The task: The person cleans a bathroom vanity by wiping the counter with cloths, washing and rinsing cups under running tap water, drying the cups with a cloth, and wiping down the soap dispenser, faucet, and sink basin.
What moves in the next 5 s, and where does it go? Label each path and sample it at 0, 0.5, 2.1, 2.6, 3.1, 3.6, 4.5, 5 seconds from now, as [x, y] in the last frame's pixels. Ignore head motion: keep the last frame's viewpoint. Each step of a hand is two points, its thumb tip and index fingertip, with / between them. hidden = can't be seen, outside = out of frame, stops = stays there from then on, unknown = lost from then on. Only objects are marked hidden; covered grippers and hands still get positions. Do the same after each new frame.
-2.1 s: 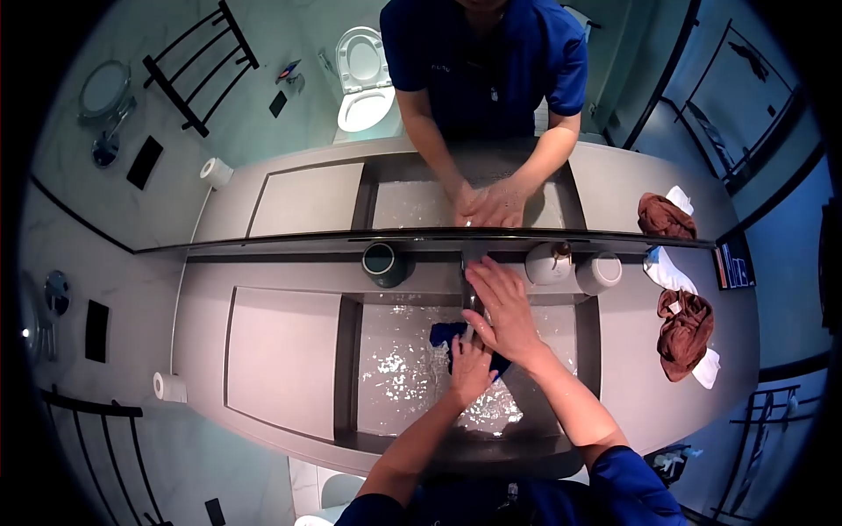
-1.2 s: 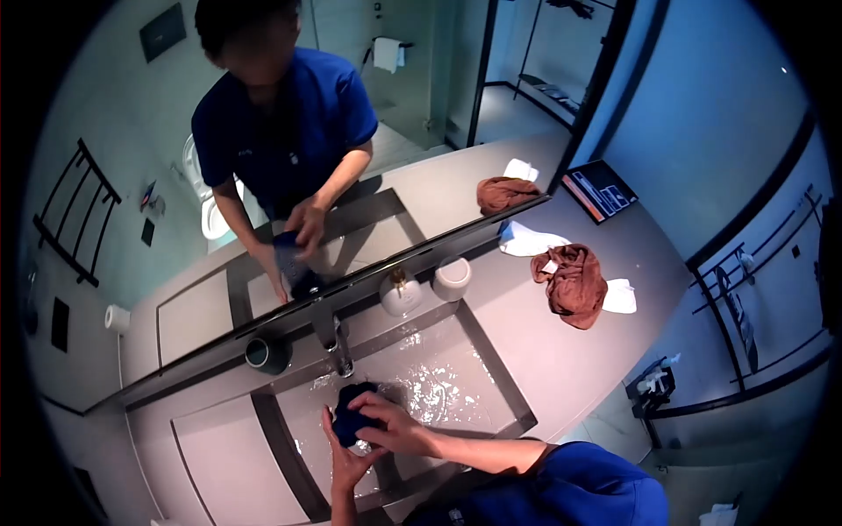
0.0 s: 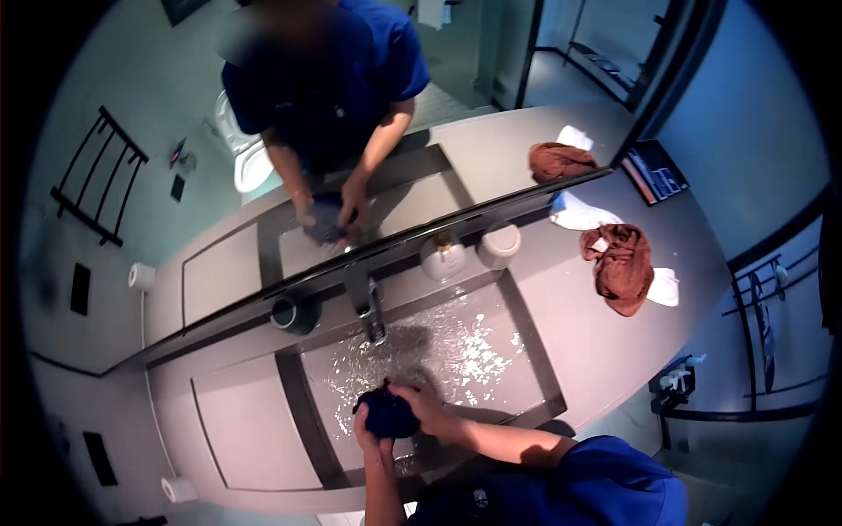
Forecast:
blue cloth: [388, 413] [397, 403] [357, 430] [371, 432] [389, 402] [368, 408] [396, 424] [395, 428]
left hand: [360, 405]/[374, 388] [381, 392]/[370, 370] [357, 400]/[369, 401] [350, 408]/[351, 411] [398, 397]/[374, 378] [364, 376]/[386, 379] [417, 395]/[415, 414] [411, 392]/[429, 418]
right hand: [390, 387]/[385, 388] [411, 376]/[401, 379] [398, 386]/[400, 373] [407, 394]/[411, 381] [397, 377]/[389, 368] [380, 419]/[372, 405] [383, 449]/[381, 439] [394, 464]/[389, 454]

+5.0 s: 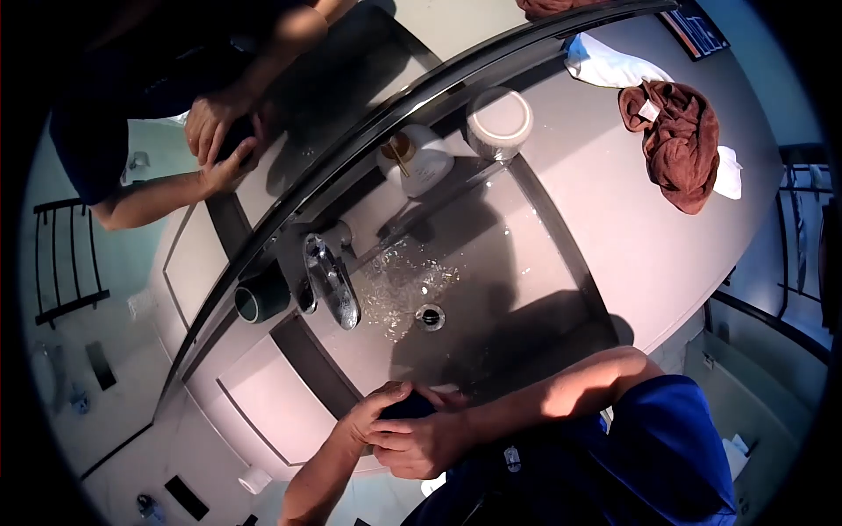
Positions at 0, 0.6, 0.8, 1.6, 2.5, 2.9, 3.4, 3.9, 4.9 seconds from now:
blue cloth: [408, 408] [418, 396] [416, 387] [426, 390] [439, 374] [457, 354] [642, 240] [689, 256] [689, 256]
dark green cup: [262, 296] [262, 296] [262, 296] [262, 296] [262, 296] [262, 296] [262, 296] [262, 296] [300, 390]
left hand: [410, 382]/[441, 405] [440, 396]/[431, 394] [437, 391]/[422, 385] [445, 396]/[423, 385] [440, 378]/[429, 369] [436, 386]/[452, 374] [662, 352]/[657, 345] [499, 329]/[494, 318] [298, 403]/[271, 392]
right hand: [409, 465]/[401, 456] [412, 446]/[405, 436] [407, 440]/[400, 430] [408, 443]/[406, 439] [419, 441]/[417, 436] [482, 402]/[475, 380] [684, 312]/[675, 297] [678, 81]/[685, 71] unknown

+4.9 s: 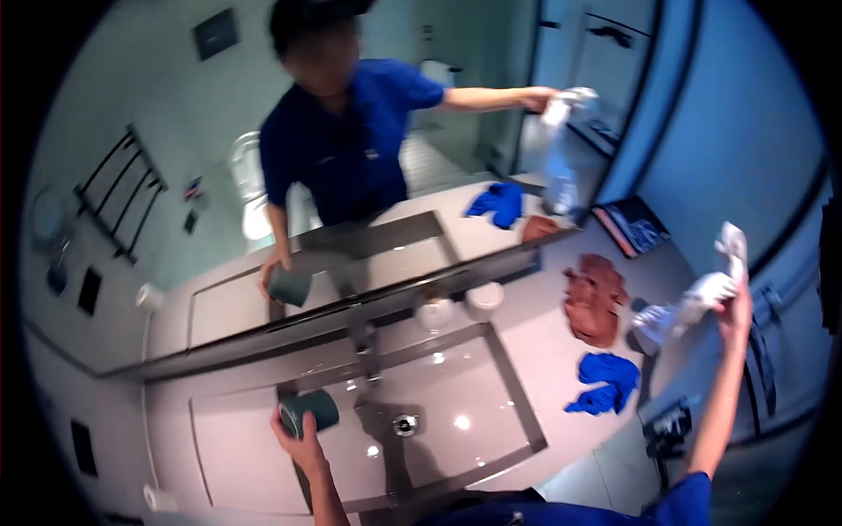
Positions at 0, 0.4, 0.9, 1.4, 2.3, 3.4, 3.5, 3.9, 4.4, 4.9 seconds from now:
white cloth: [701, 295] [575, 351] [614, 327] [614, 339] [626, 329] [652, 318] [647, 318] [635, 330] [630, 341] [646, 335]
dark green cup: [308, 413] [456, 402] [623, 354] [610, 364] [647, 330] [627, 328] [623, 324] [624, 322] [618, 350] [615, 358]
left hand: [310, 414]/[283, 405] [584, 385]/[575, 357] [635, 363]/[632, 333] [619, 365]/[628, 342] [639, 392]/[634, 360] [609, 311]/[602, 297] [623, 314]/[609, 308] [637, 344]/[644, 313] [647, 352]/[646, 324] [619, 336]/[612, 335]
right hand: [738, 280]/[726, 267] [588, 376]/[590, 348] [632, 317]/[619, 319] [607, 339]/[602, 335] [662, 318]/[649, 310] [656, 308]/[650, 306] [655, 311]/[648, 306] [636, 311]/[629, 313] [631, 324]/[620, 327] [637, 386]/[625, 370]

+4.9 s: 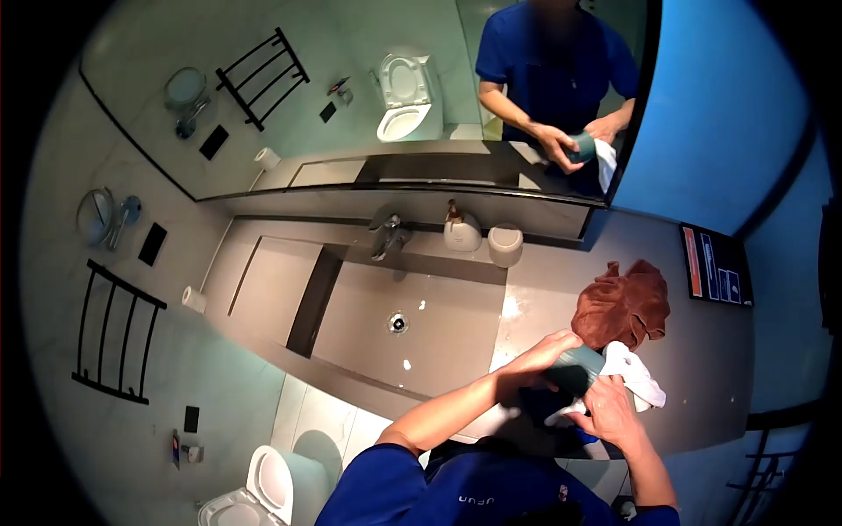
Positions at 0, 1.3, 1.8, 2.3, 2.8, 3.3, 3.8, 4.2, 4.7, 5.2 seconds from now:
white cloth: [629, 373] [630, 379] [621, 381] [630, 369] [622, 367] [628, 373] [620, 388] [598, 387] [606, 360] [593, 393]
dark green cup: [576, 370] [595, 366] [593, 351] [561, 352] [577, 351] [594, 366] [603, 370] [575, 327] [590, 345] [604, 362]
left hand: [583, 342]/[588, 341] [605, 357]/[600, 337] [598, 363]/[599, 321] [551, 318]/[584, 339] [589, 344]/[576, 331] [605, 362]/[602, 342] [602, 385]/[617, 334] [583, 339]/[576, 323] [587, 384]/[598, 346] [599, 383]/[615, 331]
right hand: [578, 418]/[580, 392] [575, 402]/[578, 387] [594, 385]/[585, 369] [647, 388]/[653, 354] [567, 395]/[565, 377] [587, 392]/[580, 370] [607, 398]/[600, 377] [600, 388]/[601, 371] [596, 368]/[600, 343] [608, 350]/[597, 344]

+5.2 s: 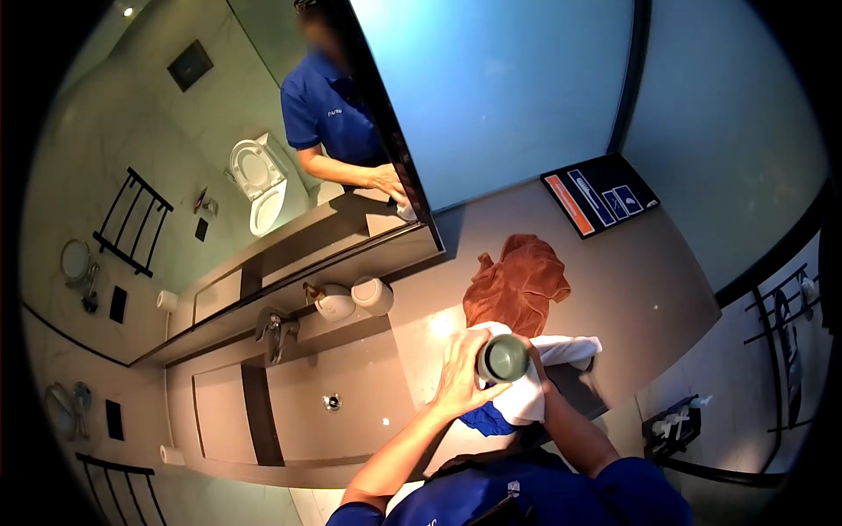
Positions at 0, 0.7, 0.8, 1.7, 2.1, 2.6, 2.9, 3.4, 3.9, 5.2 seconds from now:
white cloth: [524, 381] [523, 359] [525, 352] [496, 350] [499, 361] [530, 344] [529, 346] [551, 338] [551, 338] [501, 328]
dark green cup: [504, 359] [505, 337] [501, 335] [455, 351] [473, 349] [465, 353] [480, 348] [527, 281] hidden [601, 159]
white cup: [372, 296] [372, 296] [372, 296] [372, 296] [372, 296] [372, 296] [372, 296] [372, 296] [372, 296] [448, 337]
left hand: [506, 382]/[487, 333] [500, 360]/[470, 322] [489, 358]/[477, 332] [420, 348]/[455, 336] [461, 343]/[447, 332] [488, 376]/[459, 328] [488, 375]/[482, 324] [521, 316]/[502, 275] [409, 322]/[397, 306] [422, 323]/[454, 319]
right hand: [508, 342]/[495, 342] [530, 320]/[520, 310] [518, 328]/[520, 311] [500, 355]/[485, 340] [503, 353]/[503, 330] [555, 344]/[548, 317] [506, 372]/[491, 355] [500, 320]/[517, 263] [594, 164]/[610, 148] [507, 337]/[495, 322]

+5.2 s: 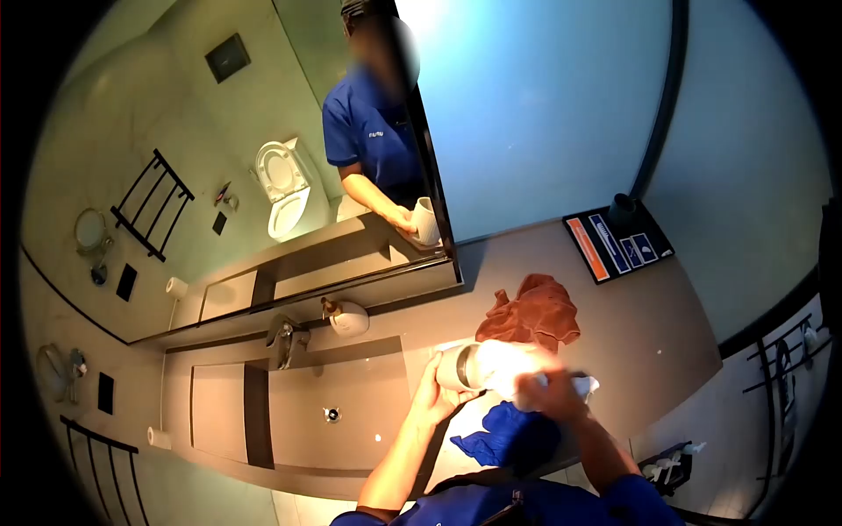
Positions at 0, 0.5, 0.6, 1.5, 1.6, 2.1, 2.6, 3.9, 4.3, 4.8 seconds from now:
white cloth: [516, 368] [512, 392] [514, 395] [520, 426] [517, 424] [514, 416] [532, 408] [523, 365] [522, 374] [525, 371]
white cup: [459, 368] [472, 380] [472, 382] [501, 395] [503, 385] [495, 400] [507, 403] [490, 378] stops
left hand: [437, 353]/[468, 352] [459, 365]/[476, 368] [459, 365]/[477, 369] [505, 399]/[503, 359] [505, 400]/[503, 355] [502, 414]/[506, 374] [507, 426]/[521, 399] [476, 388]/[486, 367] [475, 376]/[473, 359] [470, 375]/[469, 363]
right hand: [519, 377]/[510, 361] [513, 396]/[510, 370] [504, 416]/[497, 393] [517, 425]/[511, 409] [516, 414]/[510, 398] [514, 389]/[500, 384] [529, 391]/[530, 373] [495, 404]/[494, 380] [525, 357]/[506, 348] [488, 408]/[516, 345]

